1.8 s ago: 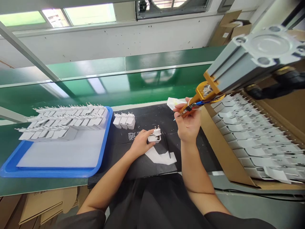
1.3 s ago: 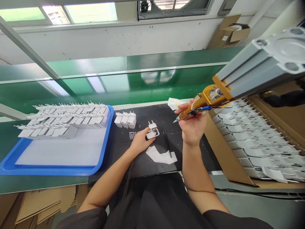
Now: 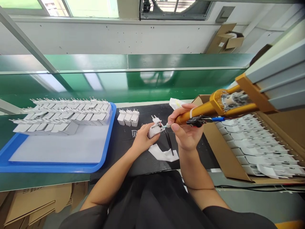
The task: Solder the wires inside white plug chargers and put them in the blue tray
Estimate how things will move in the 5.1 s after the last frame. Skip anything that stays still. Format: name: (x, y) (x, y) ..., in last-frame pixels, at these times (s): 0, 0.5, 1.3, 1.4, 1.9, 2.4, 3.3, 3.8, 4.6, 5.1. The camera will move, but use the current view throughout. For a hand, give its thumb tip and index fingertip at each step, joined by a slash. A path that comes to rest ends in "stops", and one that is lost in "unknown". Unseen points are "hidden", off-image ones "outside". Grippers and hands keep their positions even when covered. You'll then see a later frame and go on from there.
orange and silver dispensing gun: (236, 100) hidden hidden hidden (215, 102) (211, 89) (196, 93) (202, 92) (214, 88) (199, 75)
white plug charger: (155, 129) (155, 129) (156, 130) (156, 130) (152, 128) (151, 130) (152, 130) (151, 130) (149, 130) (153, 129)
left hand: (158, 135)/(156, 125) (160, 134)/(157, 128) (163, 134)/(158, 129) (163, 134)/(158, 128) (151, 131)/(153, 122) (156, 131)/(153, 126) (157, 135)/(153, 127) (155, 135)/(153, 127) (152, 135)/(150, 128) (155, 133)/(153, 126)
right hand: (171, 126)/(183, 108) (161, 131)/(172, 109) (162, 136)/(172, 112) (165, 139)/(172, 112) (184, 123)/(189, 105) (195, 113)/(210, 93) (192, 113)/(205, 95) (193, 113)/(206, 95) (193, 112)/(204, 96) (182, 124)/(188, 113)

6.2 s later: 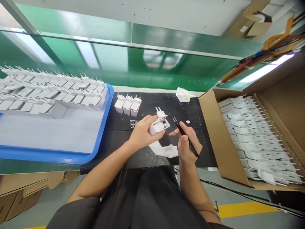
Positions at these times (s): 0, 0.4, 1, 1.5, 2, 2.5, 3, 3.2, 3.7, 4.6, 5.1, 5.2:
white plug charger: (159, 125) (160, 126) (160, 127) (159, 126) (154, 124) (153, 120) (154, 121) (154, 121) (154, 122) (153, 126) stops
black tweezers: (186, 138) (185, 140) (187, 141) (182, 140) (184, 133) (171, 140) hidden hidden hidden hidden hidden hidden
left hand: (162, 131)/(163, 120) (162, 131)/(163, 120) (161, 132)/(163, 121) (162, 131)/(164, 122) (155, 129)/(155, 120) (159, 125)/(158, 117) (155, 123)/(156, 117) (154, 123)/(158, 117) (153, 124)/(157, 117) (155, 128)/(158, 121) stops
right hand: (183, 137)/(181, 125) (174, 133)/(174, 128) (175, 133)/(174, 129) (173, 134)/(171, 128) (180, 128)/(178, 120) (171, 134)/(163, 127) (173, 139)/(159, 128) (175, 140)/(159, 127) (155, 130)/(156, 115) (153, 131)/(155, 121) stops

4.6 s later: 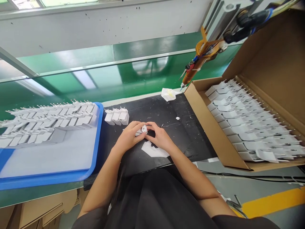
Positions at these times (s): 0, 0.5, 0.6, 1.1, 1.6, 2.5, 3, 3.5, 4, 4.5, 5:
orange and silver dispensing gun: (208, 48) (208, 48) (208, 48) (208, 48) (208, 48) (208, 48) (208, 48) (208, 48) (208, 48) (208, 48) (208, 58)
white plug charger: (142, 130) (143, 131) (143, 130) (144, 130) (136, 130) (48, 138) hidden hidden hidden hidden hidden
white plug charger: (110, 117) (110, 117) (110, 117) (110, 117) (110, 117) (110, 117) (110, 117) (110, 117) (110, 121) (131, 143) (135, 142)
left hand: (144, 132)/(146, 125) (146, 134)/(147, 126) (146, 134)/(147, 126) (146, 134)/(146, 125) (130, 117)/(140, 118) (66, 135)/(49, 126) (82, 120)/(71, 103) (109, 124)/(102, 106) (109, 127)/(107, 110) (132, 149)/(126, 130) (133, 145)/(135, 137)
right hand: (144, 136)/(145, 125) (144, 135)/(145, 125) (144, 135)/(145, 125) (145, 135)/(143, 122) (150, 130)/(145, 125) (145, 133)/(142, 130) unknown

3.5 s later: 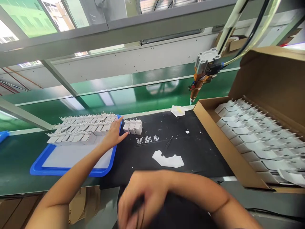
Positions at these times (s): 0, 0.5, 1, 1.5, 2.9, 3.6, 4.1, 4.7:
orange and silver dispensing gun: (202, 76) (202, 76) (202, 76) (202, 85) (187, 115) (188, 115) (181, 119) (176, 121)
white plug charger: (127, 127) (127, 130) (143, 151) (147, 150) (152, 143) (152, 144) (155, 143) (156, 143)
left hand: (126, 132)/(123, 117) (126, 135)/(125, 121) (143, 156)/(139, 138) (145, 152)/(147, 145) (155, 149)/(151, 141) (156, 150)/(151, 140) (161, 149)/(156, 140) (163, 149)/(157, 140)

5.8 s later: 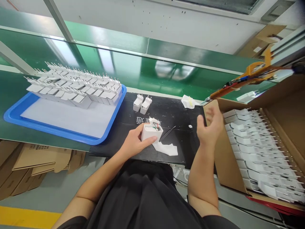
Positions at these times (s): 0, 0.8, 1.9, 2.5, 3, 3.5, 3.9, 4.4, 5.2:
white plug charger: (152, 132) (154, 134) (153, 138) (151, 140) (151, 141) (155, 140) stops
small white wad: (190, 127) (182, 128) (163, 136) hidden hidden (179, 125) (168, 132) (173, 130) (180, 128)
left hand: (155, 138)/(153, 128) (157, 141)/(155, 129) (157, 146)/(157, 132) (157, 148)/(154, 133) (158, 149)/(152, 138) (159, 150)/(153, 139) (159, 148)/(152, 138) (159, 148)/(153, 139) (156, 148)/(152, 138)
right hand: (199, 117)/(209, 106) (185, 127)/(181, 125) (166, 143)/(162, 138) (162, 139)/(158, 135) (161, 139)/(157, 135) (177, 127)/(176, 124) (170, 138)/(167, 134) (163, 139)/(160, 137) (179, 131)/(176, 125)

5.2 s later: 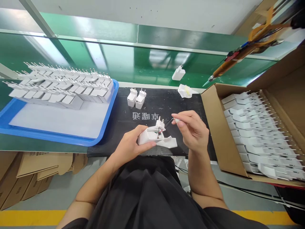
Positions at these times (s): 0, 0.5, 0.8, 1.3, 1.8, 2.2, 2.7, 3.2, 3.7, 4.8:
white plug charger: (151, 134) (148, 129) (149, 132) (150, 131) (148, 131) (149, 130) (147, 131) (118, 123) (76, 118) (82, 102)
white plug charger: (179, 74) (179, 74) (179, 74) (179, 74) (179, 74) (179, 74) (179, 74) (179, 74) (123, 70) (153, 115)
left hand: (154, 143)/(149, 133) (150, 137)/(144, 128) (152, 141)/(146, 129) (148, 131)/(144, 117) (145, 127)/(140, 109) (139, 128)/(144, 113) (146, 132)/(145, 125) (119, 122)/(114, 115) (66, 110)/(81, 112) (132, 118)/(129, 109)
right hand: (177, 124)/(172, 118) (175, 125)/(174, 119) (154, 136)/(154, 127) (152, 139)/(153, 130) (150, 139)/(152, 129) (151, 138)/(153, 129) (149, 138)/(150, 129) (145, 102)/(142, 97) (129, 76)/(130, 68) (150, 123)/(154, 116)

